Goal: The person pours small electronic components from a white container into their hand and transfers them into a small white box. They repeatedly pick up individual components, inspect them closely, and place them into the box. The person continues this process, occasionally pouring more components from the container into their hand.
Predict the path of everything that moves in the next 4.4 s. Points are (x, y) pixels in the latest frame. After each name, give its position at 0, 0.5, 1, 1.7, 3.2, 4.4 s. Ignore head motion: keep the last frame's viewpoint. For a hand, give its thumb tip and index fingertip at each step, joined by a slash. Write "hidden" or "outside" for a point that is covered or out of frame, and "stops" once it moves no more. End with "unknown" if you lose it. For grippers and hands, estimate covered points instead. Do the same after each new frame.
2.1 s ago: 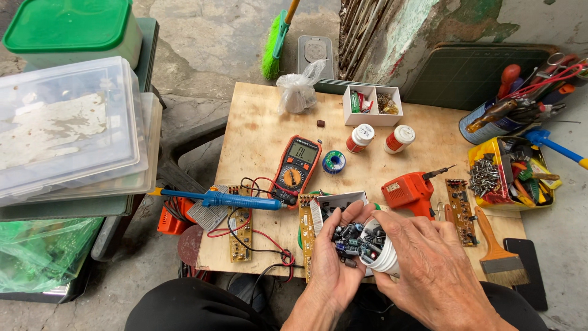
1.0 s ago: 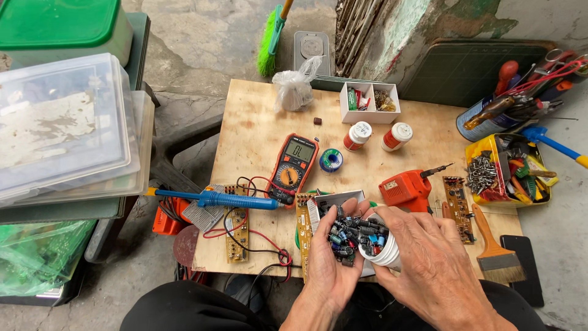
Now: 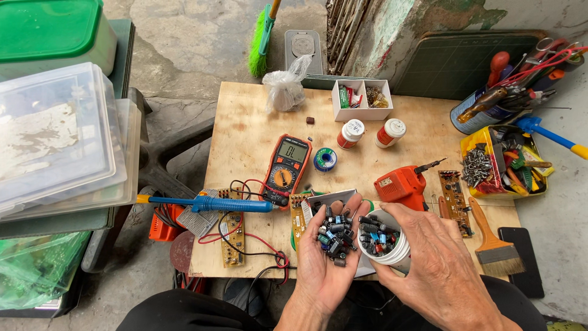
white plastic jar of capacitors: (383, 240) (374, 155) (363, 162) stops
handful of capacitors: (335, 236) (329, 235) (327, 233) (333, 238) (331, 238) (323, 238)
left hand: (327, 208)/(338, 205) (317, 209)/(330, 204) (314, 209)/(324, 206) (324, 211)/(335, 208) (316, 214)/(331, 207) (311, 216)/(326, 208)
right hand: (375, 258)/(382, 203) (361, 165)/(389, 128) (351, 167)/(384, 139) (351, 241)/(342, 225) (370, 225)/(363, 224) (370, 224)/(364, 221)

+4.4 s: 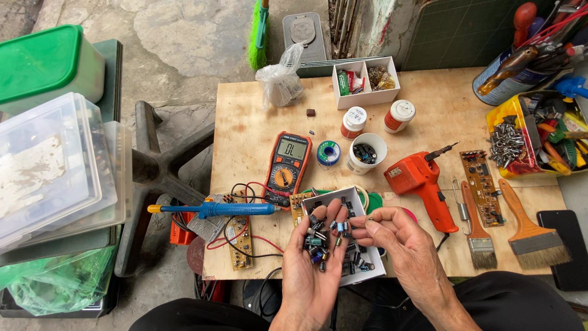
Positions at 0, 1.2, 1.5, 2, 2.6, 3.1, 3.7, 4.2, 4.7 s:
small dark capacitor: (369, 219) (355, 239) (344, 239) (343, 245) (356, 238) (367, 229) (370, 225) (347, 224) (345, 227)
left hand: (308, 219)/(323, 209) (310, 219)/(328, 202) (307, 219)/(325, 201) (307, 216)/(329, 198) (312, 218)/(329, 201) (313, 220)/(330, 205) (339, 236)/(346, 208) (345, 234)/(344, 227) (325, 227)/(333, 221)
right hand: (370, 224)/(365, 220) (355, 244)/(352, 242) (344, 247)/(345, 242) (346, 247)/(344, 246) (353, 243)/(358, 241) (361, 236)/(368, 229) (368, 236)/(372, 228) (350, 235)/(347, 235) (350, 242)/(350, 224)

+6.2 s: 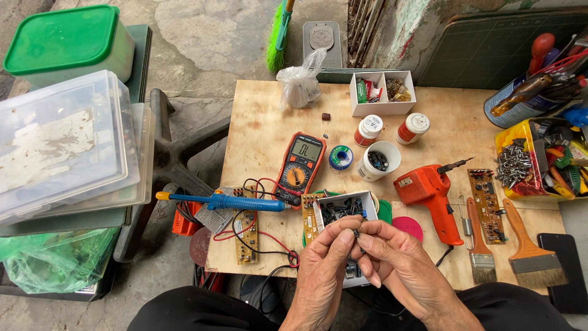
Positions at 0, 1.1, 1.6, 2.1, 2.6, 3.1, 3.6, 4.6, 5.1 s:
small dark capacitor: (356, 234) (356, 233) (366, 223) hidden hidden hidden hidden hidden hidden
left hand: (350, 235)/(361, 222) (352, 236)/(362, 220) (345, 237)/(349, 233) (368, 250)/(366, 244) (357, 242)/(359, 239) (355, 243)/(358, 241) (355, 244)/(359, 240) (355, 245)/(357, 243) (329, 233)/(329, 222)
right hand: (363, 239)/(356, 236) (364, 238)/(356, 237) (372, 230)/(366, 226) (366, 230)/(362, 226) (371, 235)/(361, 236) (369, 237)/(361, 240) (371, 235)/(361, 238) (372, 235)/(357, 238) (393, 249)/(384, 239)

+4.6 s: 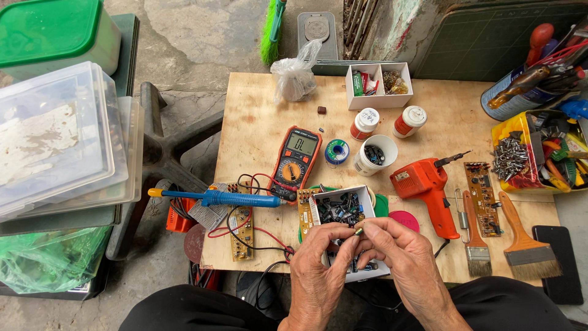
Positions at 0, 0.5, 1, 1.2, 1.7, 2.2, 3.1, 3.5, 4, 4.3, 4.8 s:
small red capacitor: hidden hidden hidden hidden hidden hidden (381, 232) (374, 237) stops
left hand: (353, 239)/(354, 236) (326, 226)/(326, 216) (366, 243)/(357, 243) (357, 244)/(334, 240) (358, 242)/(338, 238) (355, 216)/(348, 217) (380, 236)/(376, 232) (376, 242)/(371, 238) (371, 244)/(369, 241) stops
right hand: (369, 228)/(354, 231) (390, 242)/(381, 232) (384, 240)/(382, 221) (389, 234)/(386, 214) (386, 235)/(386, 213) (388, 233)/(384, 217) (395, 231)/(382, 228) (381, 238)/(370, 237) (379, 237)/(369, 241) stops

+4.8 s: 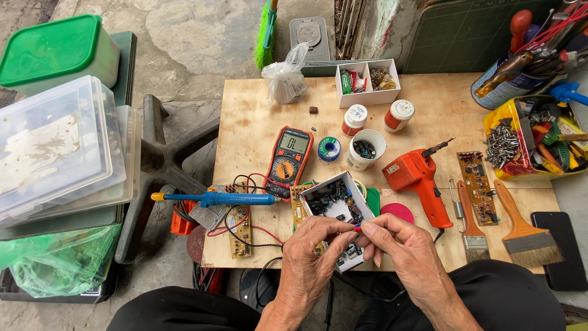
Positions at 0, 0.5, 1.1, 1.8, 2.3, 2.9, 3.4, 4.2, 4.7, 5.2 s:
small red capacitor: (357, 229) (356, 229) (356, 229) (355, 231) (356, 231) (355, 232) (343, 218) hidden hidden hidden
left hand: (353, 233)/(352, 230) (352, 234)/(351, 231) (351, 234)/(351, 231) (350, 236)/(349, 232) (350, 237)/(351, 233) (350, 238)/(352, 234) (339, 226)/(338, 218) (337, 218)/(338, 221) (343, 220)/(339, 224) (347, 227)/(346, 232)
right hand: (366, 226)/(358, 236) (365, 225)/(358, 238) (365, 225)/(359, 239) (365, 225)/(355, 239) (365, 226)/(357, 240) (363, 226)/(356, 242) (377, 217)/(363, 225) (377, 228)/(375, 220) stops

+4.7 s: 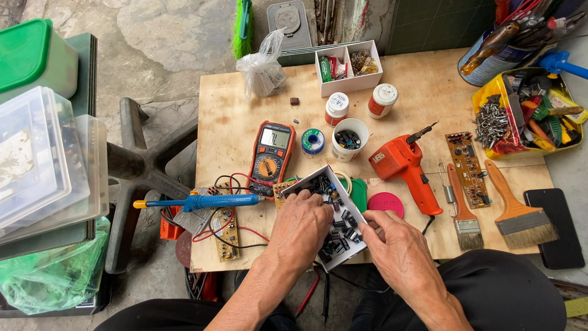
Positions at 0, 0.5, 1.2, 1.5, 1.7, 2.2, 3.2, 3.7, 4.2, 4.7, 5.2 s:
left hand: (327, 219)/(323, 223) (332, 225)/(331, 230) (337, 224)/(336, 227) (346, 224)/(350, 222) (341, 222)/(342, 222) (348, 221)/(346, 224) (355, 238)/(352, 238) (337, 236)/(338, 229) (332, 235)/(334, 232) stops
right hand: (360, 227)/(359, 220) (360, 228)/(359, 217) (360, 228)/(358, 217) (361, 223)/(361, 216) (367, 217)/(364, 216) (371, 223)/(363, 217) (366, 227)/(362, 222) (356, 229)/(344, 225) (350, 229)/(340, 226) stops

